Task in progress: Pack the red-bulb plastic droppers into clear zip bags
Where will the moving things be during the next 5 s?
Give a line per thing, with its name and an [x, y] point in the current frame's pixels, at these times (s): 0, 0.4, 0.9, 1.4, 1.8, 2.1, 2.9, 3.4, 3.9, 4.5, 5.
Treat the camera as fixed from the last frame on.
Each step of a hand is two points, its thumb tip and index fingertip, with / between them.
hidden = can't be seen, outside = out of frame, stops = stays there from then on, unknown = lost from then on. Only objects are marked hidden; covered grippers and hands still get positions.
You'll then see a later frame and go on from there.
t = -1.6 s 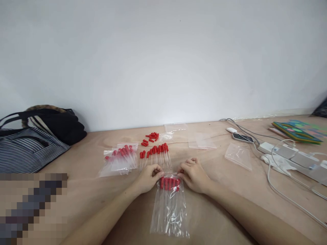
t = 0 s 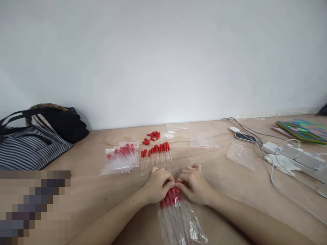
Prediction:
clear zip bag of red-bulb droppers: [178, 216] [182, 217] [180, 217] [177, 217] [178, 219] [171, 215] [115, 159] stops
clear zip bag with red seal line: [204, 141] [204, 141] [204, 141] [204, 141] [204, 141] [204, 141] [204, 141] [204, 141] [204, 141] [202, 141] [197, 140]
left hand: [173, 182]/[172, 188] [169, 186]/[166, 194] [169, 190]/[167, 195] [164, 187]/[162, 194] [167, 190]/[165, 195] [162, 183]/[161, 190] [120, 138]/[115, 144] [114, 139]/[113, 138] unknown
right hand: [177, 183]/[180, 189] [178, 183]/[181, 189] [176, 188]/[179, 193] [175, 188]/[178, 192] [171, 190]/[174, 195] [183, 187]/[184, 191] [186, 172]/[188, 178] [188, 172]/[189, 177] [187, 172]/[189, 177] [205, 147]/[203, 143] [203, 145]/[198, 146]

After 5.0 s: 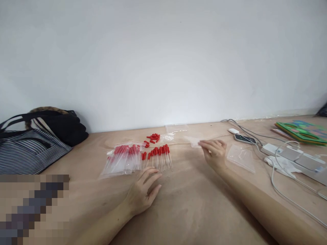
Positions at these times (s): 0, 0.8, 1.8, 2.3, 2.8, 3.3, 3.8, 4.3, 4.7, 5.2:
clear zip bag with red seal line: [197, 142] [157, 198] [157, 199] [157, 198] [157, 198] [152, 197] [154, 199] [159, 198] [160, 202] [158, 200]
left hand: [156, 184]/[161, 177] [171, 222]/[170, 184] [181, 218]/[176, 179] [181, 218]/[176, 179] [181, 214]/[173, 178] [168, 210]/[170, 179] [172, 214]/[173, 180] [172, 216]/[168, 174] [173, 214]/[170, 178] [170, 212]/[169, 177]
right hand: [203, 147]/[198, 148] [188, 195]/[183, 190] [186, 198]/[180, 199] [186, 213]/[175, 200] [175, 200]/[169, 198] [174, 198]/[168, 193] [171, 204]/[167, 200] [173, 203]/[164, 184] [178, 197]/[165, 199] [181, 154]/[174, 154]

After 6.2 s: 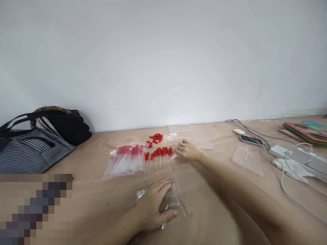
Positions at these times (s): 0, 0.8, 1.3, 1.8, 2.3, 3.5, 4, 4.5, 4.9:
bunch of red-bulb droppers: [177, 154] [191, 193] [188, 194] [186, 197] [174, 197] [169, 200] stops
bunch of red-bulb droppers: [169, 159] [169, 159] [169, 159] [169, 159] [169, 159] [183, 156] [203, 181] [202, 198] [194, 205]
left hand: [176, 215]/[176, 185] [177, 212]/[175, 178] [177, 212]/[179, 184] [176, 215]/[179, 184] [178, 215]/[181, 185] [176, 217]/[181, 188] [175, 216]/[179, 187] stops
right hand: [178, 152]/[178, 153] [184, 198]/[187, 187] [193, 203]/[187, 184] [201, 208]/[197, 196] [186, 201]/[188, 195] [183, 157]/[184, 156] [205, 180]/[204, 184] [200, 195]/[198, 197] [196, 211]/[191, 205]

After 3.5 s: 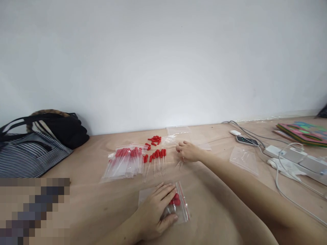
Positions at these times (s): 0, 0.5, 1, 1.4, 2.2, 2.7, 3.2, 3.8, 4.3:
clear zip bag with red seal line: [165, 205] [165, 204] [164, 204] [164, 203] [164, 202] [163, 203] [163, 203] [159, 202] [155, 203]
bunch of red-bulb droppers: [181, 158] [202, 181] [200, 197] [193, 203] [187, 204] [180, 205] [177, 205] [171, 205] hidden
right hand: [182, 159]/[183, 158] [204, 181]/[203, 185] [199, 196]/[197, 199] [196, 212]/[191, 207] [198, 214]/[188, 203] [195, 211]/[185, 203] [186, 210]/[185, 206] [181, 212]/[177, 207] [176, 213]/[180, 203]

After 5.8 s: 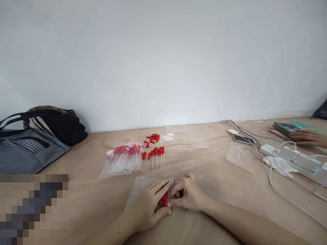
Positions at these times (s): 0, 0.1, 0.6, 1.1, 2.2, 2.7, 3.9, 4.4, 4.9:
clear zip bag with red seal line: [150, 197] [150, 197] [158, 198] [155, 197] [156, 198] [157, 195] stops
red-bulb plastic dropper: [163, 159] [163, 159] [163, 159] [163, 159] [164, 160] [194, 185] [191, 192] [192, 194] [176, 194]
left hand: [173, 213]/[173, 185] [174, 213]/[174, 185] [174, 216]/[174, 186] [174, 215]/[173, 184] [167, 208]/[171, 186] [168, 205]/[171, 183] [165, 201]/[171, 181] [166, 207]/[172, 182] [167, 206]/[172, 182]
right hand: [165, 209]/[168, 203] [165, 208]/[169, 202] [174, 206]/[177, 199] [169, 201]/[176, 197] [165, 152]/[164, 153] [199, 181]/[197, 184] [195, 192]/[192, 194] [196, 196]/[191, 198] [181, 197]/[179, 197]

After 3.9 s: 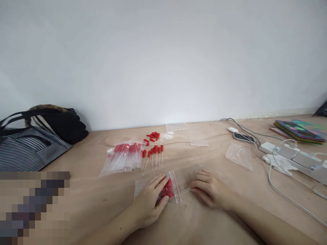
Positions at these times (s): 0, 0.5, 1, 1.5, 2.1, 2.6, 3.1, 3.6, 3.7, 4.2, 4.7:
clear zip bag with red seal line: [158, 191] [159, 191] [158, 191] [156, 192] [155, 192] [156, 196] [174, 208] [175, 208] [176, 207] [176, 211] [168, 217]
red-bulb plastic dropper: [190, 189] [191, 191] [175, 191] [167, 193] hidden hidden hidden hidden hidden hidden hidden
left hand: [165, 197]/[171, 178] [165, 203]/[171, 180] [166, 202]/[171, 180] [167, 201]/[171, 180] [166, 200]/[172, 179] [166, 198]/[167, 177] [166, 178]/[166, 175] [169, 178]/[162, 183] [170, 178]/[162, 183] [168, 180]/[167, 179] [173, 187]/[178, 187]
right hand: [195, 189]/[191, 191] [195, 193]/[190, 195] [180, 194]/[179, 194] [173, 195]/[179, 186] [173, 194]/[174, 188] [178, 193]/[180, 194] [174, 177]/[178, 180] [174, 176]/[177, 181] [174, 177]/[179, 183] [177, 180]/[178, 184] [179, 195]/[183, 199]

